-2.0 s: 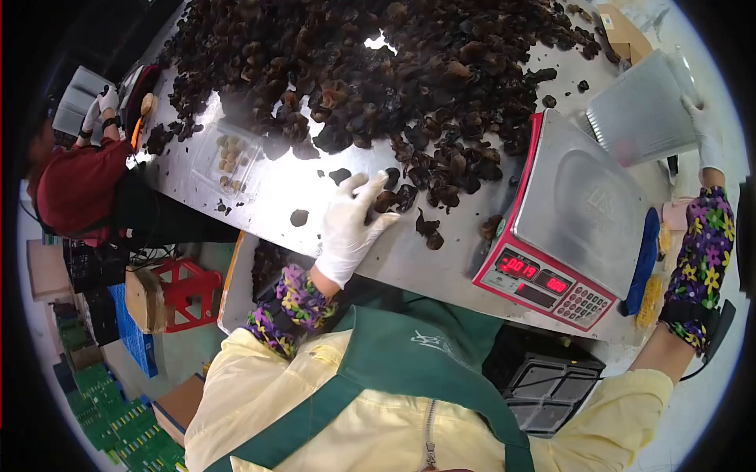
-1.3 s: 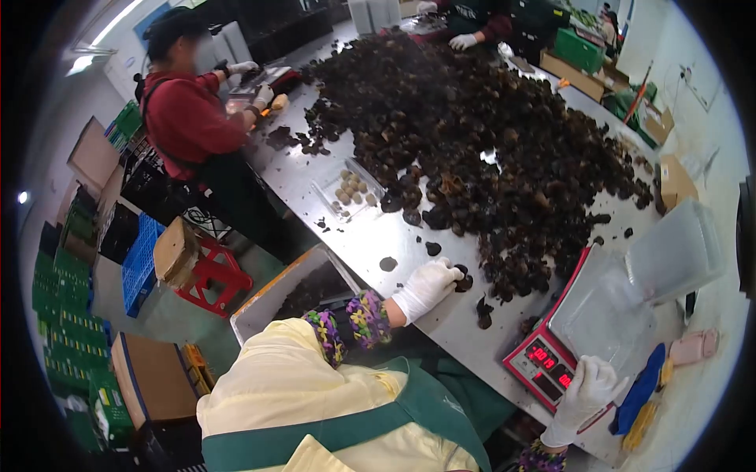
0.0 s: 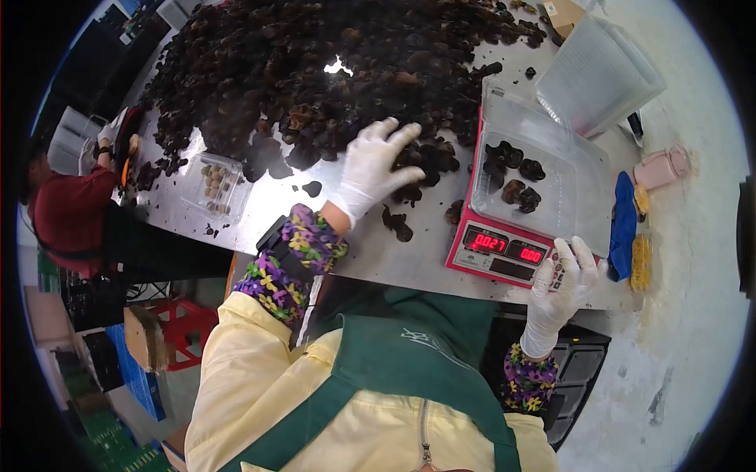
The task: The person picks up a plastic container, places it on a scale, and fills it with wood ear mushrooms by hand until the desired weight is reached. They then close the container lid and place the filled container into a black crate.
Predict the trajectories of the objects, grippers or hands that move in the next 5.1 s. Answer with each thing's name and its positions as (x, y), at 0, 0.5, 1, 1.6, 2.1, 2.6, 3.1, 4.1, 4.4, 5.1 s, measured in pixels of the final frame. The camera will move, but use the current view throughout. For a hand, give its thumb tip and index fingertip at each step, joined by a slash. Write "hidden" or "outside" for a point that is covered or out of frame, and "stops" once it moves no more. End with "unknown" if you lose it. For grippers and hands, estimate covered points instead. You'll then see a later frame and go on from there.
handful of wood ear mushrooms: (423, 157) (404, 181) (524, 173) (512, 186) hidden hidden hidden hidden hidden hidden
handful of wood ear mushrooms: hidden hidden hidden (406, 166) (405, 175) (392, 177) (535, 184) hidden hidden hidden
left hand: (417, 173)/(415, 126) (414, 153)/(416, 149) (538, 172)/(540, 162) (419, 181)/(421, 139) (409, 212)/(426, 162) (405, 170)/(404, 162) (556, 221)/(559, 194) (271, 277)/(276, 258) (336, 189)/(339, 162) (390, 202)/(394, 190)
right hand: (547, 259)/(558, 243) (542, 258)/(545, 242) (545, 255)/(546, 239) (549, 253)/(551, 239) (551, 238)/(552, 223) (530, 243)/(536, 226) (524, 243)/(530, 227) (462, 271)/(458, 259) (398, 253)/(393, 232) (401, 250)/(399, 234)

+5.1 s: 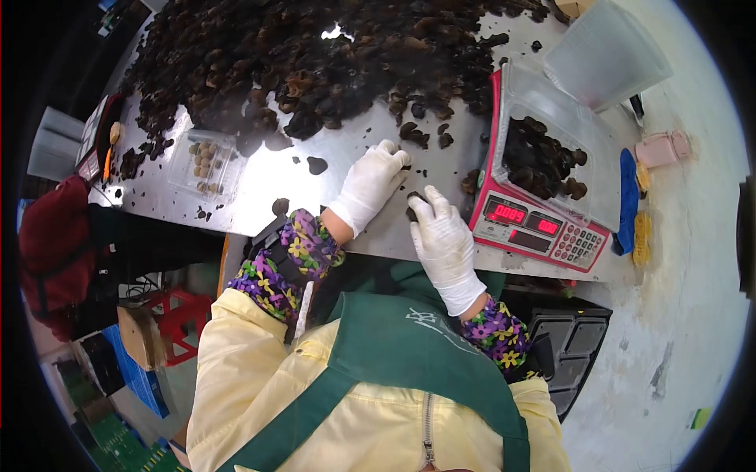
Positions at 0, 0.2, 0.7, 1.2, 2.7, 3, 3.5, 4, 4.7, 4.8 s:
handful of wood ear mushrooms: hidden hidden hidden hidden (430, 107) (419, 92) (436, 96) (570, 114) hidden hidden
left hand: (402, 172)/(407, 159) (402, 147)/(407, 129) (414, 141)/(416, 129) (537, 151)/(558, 124) (432, 98)/(426, 96) (426, 88)/(425, 74) (438, 99)/(436, 92) (563, 131)/(572, 121) (499, 88)/(499, 84) (476, 111)/(479, 101)
right hand: (418, 223)/(416, 206) (417, 226)/(410, 211) (556, 181)/(563, 158) (587, 230)/(596, 214) (592, 241)/(596, 227) (591, 247)/(598, 234) (594, 251)/(601, 238) (595, 252)/(603, 242) (595, 242)/(602, 231) (595, 234)/(603, 221)

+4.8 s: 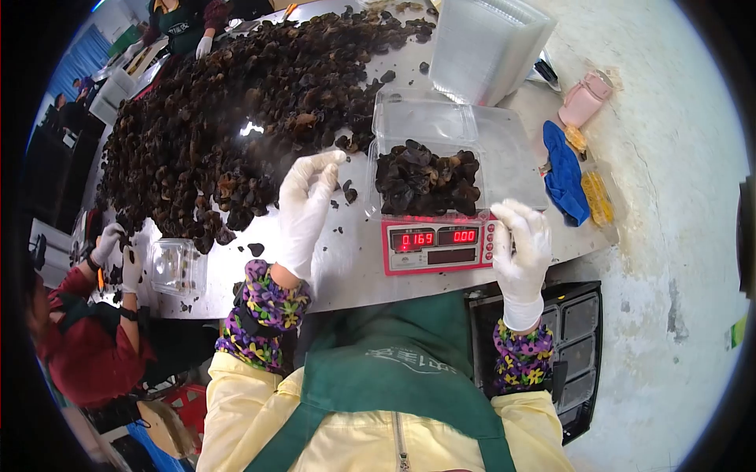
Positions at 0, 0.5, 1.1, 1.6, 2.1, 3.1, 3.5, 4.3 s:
left hand: (335, 167)/(339, 157) (400, 195)/(400, 179) (300, 198)/(301, 183) (333, 190)/(333, 184) (322, 189)/(324, 176) (393, 156)/(403, 141) (453, 236)/(467, 183) (304, 289)/(300, 267)
right hand: (500, 223)/(499, 207) (452, 187)/(448, 175) (507, 209)/(504, 187) (521, 222)/(519, 206) (526, 222)/(525, 209) (481, 171)/(479, 168) (489, 207)/(486, 201) (535, 198)/(524, 186)

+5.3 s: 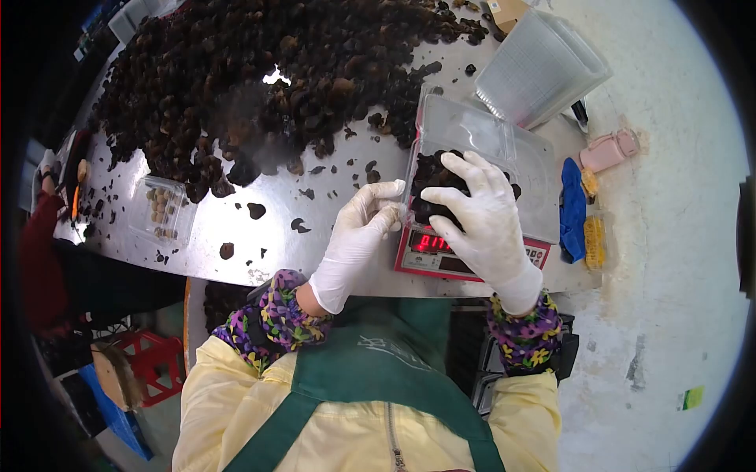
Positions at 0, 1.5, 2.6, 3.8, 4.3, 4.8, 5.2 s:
clear plastic clamshell container: (461, 163) (464, 171) (464, 171) (464, 171) (464, 171) (473, 177) (467, 191)
wood ear mushroom piece: hidden (307, 239) (354, 270) hidden hidden hidden hidden
left hand: (395, 207)/(400, 189) (294, 246)/(293, 251) (337, 277)/(345, 273) (226, 331)/(222, 329) (337, 209)/(346, 215) (395, 188)/(397, 197) (403, 212)/(396, 199)
right hand: (440, 213)/(437, 198) (452, 215)/(457, 205) (356, 272)/(352, 257) (522, 227)/(531, 203) (564, 186)/(550, 170) (563, 156)/(539, 143) (503, 239)/(503, 236)

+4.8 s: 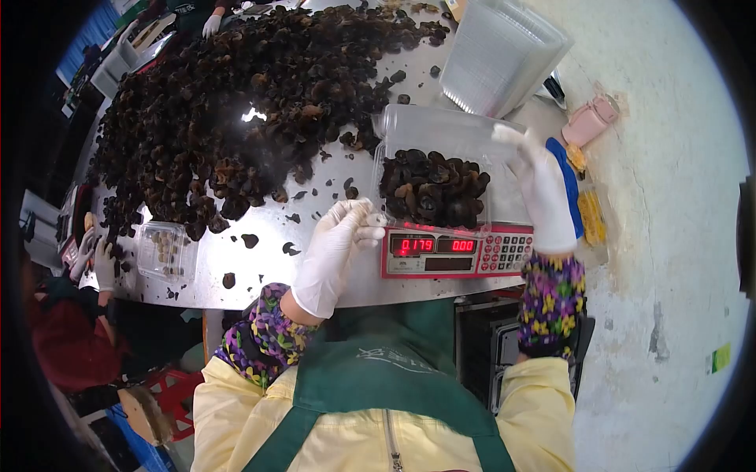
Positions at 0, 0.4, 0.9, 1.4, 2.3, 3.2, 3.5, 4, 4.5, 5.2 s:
clear plastic clamshell container: (435, 175) (435, 190) (439, 206) (546, 353) hidden hidden hidden hidden hidden hidden
left hand: (361, 200)/(366, 208) (374, 220)/(367, 210) (383, 243)/(374, 228) (390, 288)/(398, 287) (293, 293)/(296, 283) (265, 170)/(253, 150) (303, 229)/(304, 212) (225, 226)/(220, 209) (249, 217)/(242, 204) (216, 209)/(218, 205)
right hand: (523, 134)/(498, 127) (482, 231)/(482, 227) (497, 249)/(480, 238) (555, 370)/(558, 359) (622, 134)/(620, 120) (557, 35)/(555, 29) (473, 214)/(466, 201) (343, 269)/(327, 254) (280, 225)/(274, 215) (282, 234)/(272, 204)

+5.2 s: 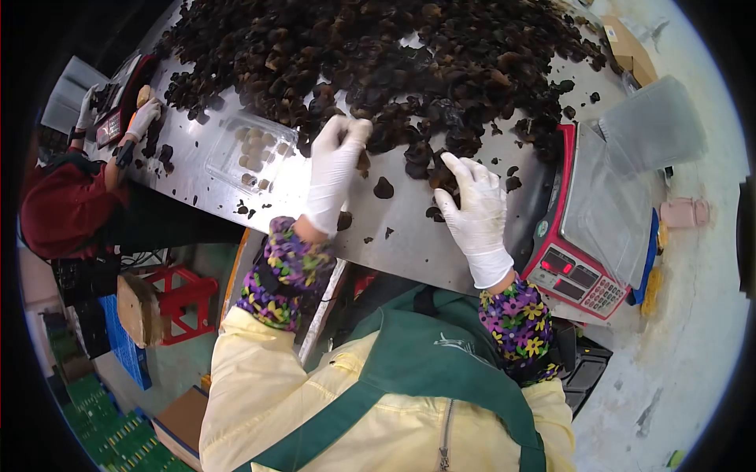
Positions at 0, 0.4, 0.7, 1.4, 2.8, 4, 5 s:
small clump of wood ear mushrooms: (444, 182) (464, 192) (554, 202) (622, 221) hidden hidden hidden
handful of wood ear mushrooms: hidden (379, 134) (372, 131) (404, 140) (605, 216) hidden hidden
left hand: (367, 130)/(364, 125) (384, 137)/(386, 122) (379, 131)/(382, 118) (417, 137)/(418, 124) (471, 110)/(474, 105) (409, 159)/(407, 125) (479, 136)/(476, 110)
right hand: (441, 192)/(447, 157) (465, 195)/(469, 190) (556, 220)/(567, 212) (599, 264)/(614, 248) (608, 276)/(613, 265) (588, 287)/(595, 279) (580, 288)/(589, 279)

